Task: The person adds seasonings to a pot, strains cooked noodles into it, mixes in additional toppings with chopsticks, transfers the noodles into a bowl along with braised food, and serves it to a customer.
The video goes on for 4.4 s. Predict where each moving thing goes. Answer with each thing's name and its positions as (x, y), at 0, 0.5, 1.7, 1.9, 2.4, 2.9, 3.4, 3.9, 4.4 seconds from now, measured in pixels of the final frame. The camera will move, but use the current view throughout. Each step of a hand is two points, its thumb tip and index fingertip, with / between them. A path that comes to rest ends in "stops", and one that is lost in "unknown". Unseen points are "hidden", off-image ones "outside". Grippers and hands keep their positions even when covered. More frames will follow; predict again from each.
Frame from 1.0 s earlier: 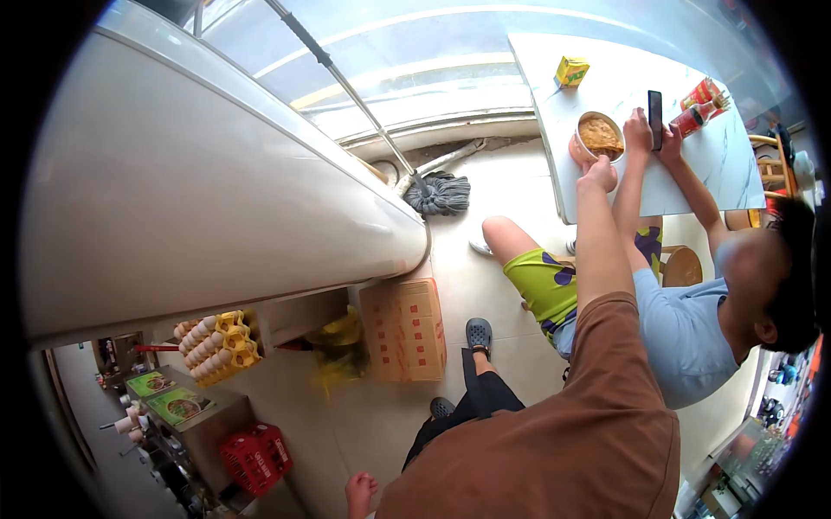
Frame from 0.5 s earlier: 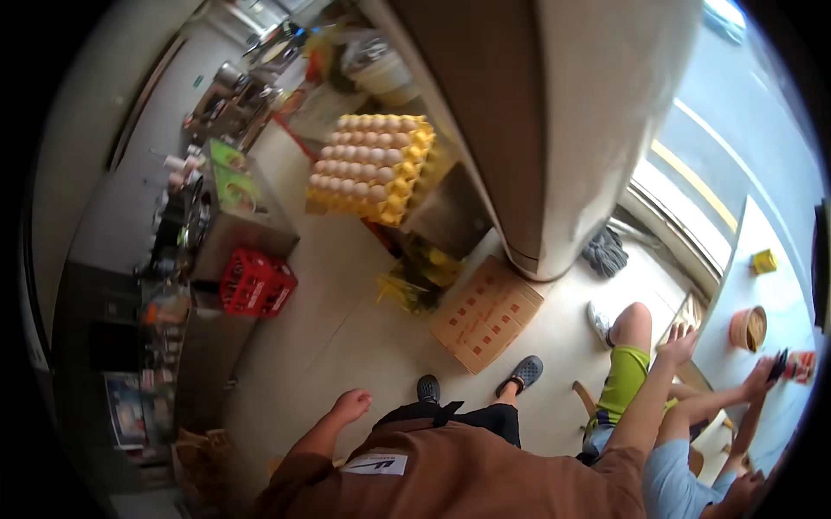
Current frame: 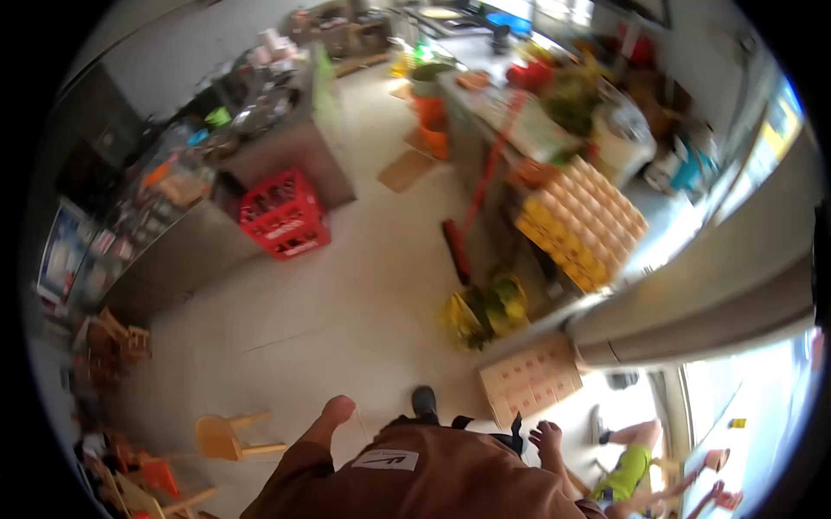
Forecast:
left hand: (354, 407)/(354, 409) (330, 411)/(328, 415) (316, 120)/(316, 125) (329, 98)/(328, 103) (330, 75)/(330, 78) (308, 45)/(306, 46) (285, 55)/(283, 55) (285, 62)/(285, 61) (284, 55)/(280, 57)
right hand: (543, 421)/(541, 422) (492, 331)/(494, 334) (431, 139)/(432, 143) (418, 119)/(418, 122) (415, 62)/(415, 61) (406, 65)/(408, 67) (392, 38)/(392, 39) (374, 37)/(375, 38) (365, 38)/(367, 40)

